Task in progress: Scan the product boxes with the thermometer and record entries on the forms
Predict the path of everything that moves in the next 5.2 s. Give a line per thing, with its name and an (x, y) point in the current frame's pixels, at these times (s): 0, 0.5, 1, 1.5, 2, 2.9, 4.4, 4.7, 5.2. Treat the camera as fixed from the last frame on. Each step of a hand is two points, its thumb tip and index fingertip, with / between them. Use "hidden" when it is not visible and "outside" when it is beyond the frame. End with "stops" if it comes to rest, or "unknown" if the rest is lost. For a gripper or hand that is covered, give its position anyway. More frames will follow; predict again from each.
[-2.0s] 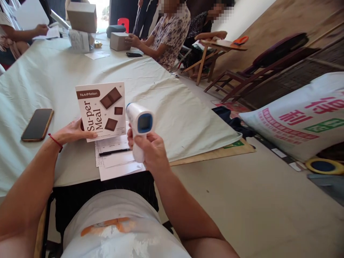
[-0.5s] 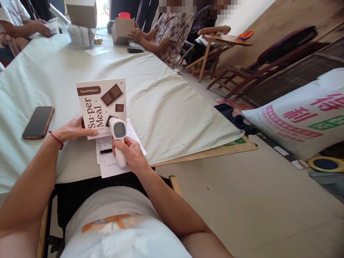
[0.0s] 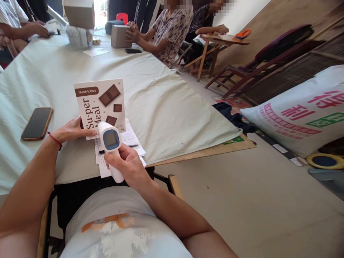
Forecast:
white and brown Super Meal box: (101, 108) (100, 109) (100, 110) (87, 103) (74, 98) stops
white and blue infrared thermometer: (111, 146) (121, 144) (136, 127) (138, 133) stops
black pen: (116, 149) (116, 149) (116, 149) (116, 149) (110, 144) (104, 111) (112, 131) stops
right hand: (103, 155)/(107, 154) (115, 156)/(115, 145) (136, 132)/(138, 127) (125, 141)/(122, 141) (125, 143)/(123, 144) (98, 119)/(100, 116) (106, 136)/(105, 135) stops

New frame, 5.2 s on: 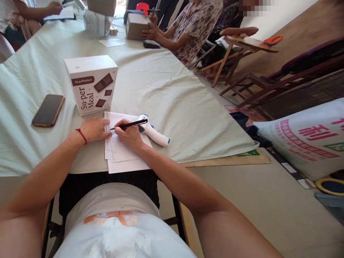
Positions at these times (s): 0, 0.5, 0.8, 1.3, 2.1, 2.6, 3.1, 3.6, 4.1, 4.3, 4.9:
white and brown Super Meal box: (92, 85) (92, 85) (92, 85) (92, 85) (92, 85) (97, 87) (101, 88) (105, 95) stops
white and blue infrared thermometer: (152, 131) (152, 131) (152, 131) (152, 131) (152, 131) (152, 131) (152, 131) (149, 125) (165, 95) (122, 123) (120, 124)
black pen: (129, 125) (130, 124) (130, 125) (131, 124) (122, 130) (123, 135) (124, 136) (107, 139) stops
left hand: (110, 133)/(107, 126) (110, 133)/(108, 124) (110, 133)/(108, 123) (110, 133)/(108, 122) (104, 126)/(104, 119) unknown
right hand: (117, 128)/(116, 129) (117, 128)/(116, 128) (117, 128)/(117, 129) (117, 128)/(117, 128) (123, 126)/(114, 118) (115, 132)/(113, 125) (116, 132)/(115, 128) (140, 130)/(144, 121) (146, 104)/(140, 108) (113, 123)/(115, 130) (111, 125)/(115, 132)

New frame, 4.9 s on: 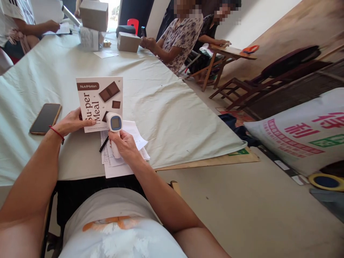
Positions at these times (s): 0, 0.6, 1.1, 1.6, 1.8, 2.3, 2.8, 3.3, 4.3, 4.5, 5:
white and brown Super Meal box: (101, 104) (101, 104) (100, 105) (100, 104) (101, 105) (97, 101) (94, 97) stops
white and blue infrared thermometer: (114, 130) (114, 130) (118, 145) (127, 159) (190, 86) (137, 120) (139, 137) (147, 142) stops
black pen: (104, 144) (104, 144) (104, 144) (104, 144) (104, 144) (104, 144) (104, 144) (106, 132) (129, 129) (127, 131) (125, 133)
right hand: (108, 131)/(111, 138) (107, 132)/(111, 137) (105, 152)/(108, 148) (114, 199)/(111, 165) (169, 94)/(165, 100) (132, 116)/(132, 123) (134, 145)/(140, 132) (114, 128)/(111, 130) (116, 133)/(117, 133) (115, 134)/(116, 135) (113, 135)/(115, 136)

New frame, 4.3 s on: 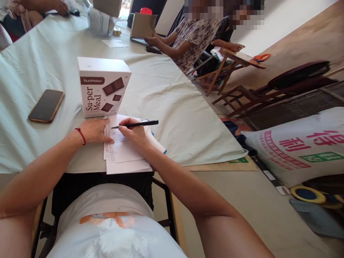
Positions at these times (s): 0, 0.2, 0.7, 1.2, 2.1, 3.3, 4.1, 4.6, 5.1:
white and brown Super Meal box: (103, 87) (103, 87) (103, 87) (103, 87) (103, 87) (103, 87) (103, 87) (103, 87) (109, 95)
black pen: (135, 125) (133, 127) (131, 128) (133, 128) (132, 128) (133, 128) (132, 131) (131, 127) (131, 127)
left hand: (114, 143)/(107, 125) (115, 143)/(108, 125) (114, 143)/(107, 127) (114, 139)/(107, 125) (113, 136)/(107, 124) (113, 136)/(107, 123) (111, 135)/(106, 121) (97, 97)/(74, 71) unknown
right hand: (120, 128)/(120, 127) (118, 129)/(119, 130) (116, 130)/(118, 131) (119, 129)/(120, 130) (119, 129)/(120, 131) (120, 129)/(121, 131) (131, 137)/(124, 132) (123, 147)/(120, 138) (122, 146)/(120, 137)

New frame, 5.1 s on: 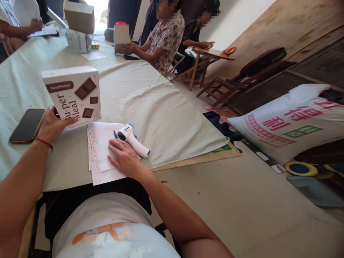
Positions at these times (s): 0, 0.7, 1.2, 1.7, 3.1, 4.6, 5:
white and brown Super Meal box: (83, 110) (91, 121) (92, 121) (93, 122) (91, 121) stops
white and blue infrared thermometer: (133, 141) (133, 141) (130, 133) (110, 153) (108, 154) (134, 126) (138, 134)
right hand: (108, 155)/(106, 146) (113, 153)/(112, 150) (128, 138)/(132, 132) (106, 154)/(104, 155) (104, 157)/(101, 153) (133, 134)/(135, 128) (122, 137)/(120, 139)

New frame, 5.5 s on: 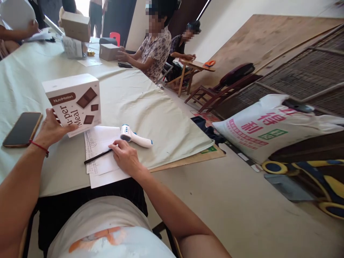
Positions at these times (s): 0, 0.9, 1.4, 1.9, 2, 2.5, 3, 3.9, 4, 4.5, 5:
white and brown Super Meal box: (82, 115) (68, 105) stops
black pen: (99, 156) (98, 158) (117, 145) (102, 126) (110, 129) (113, 129) (112, 131) (112, 139) stops
right hand: (115, 150)/(108, 147) (110, 150)/(107, 152) (102, 143)/(103, 144) (90, 127)/(92, 125) (99, 130)/(102, 128) (102, 130)/(103, 129) (103, 134)/(105, 134) (100, 143)/(102, 145) stops

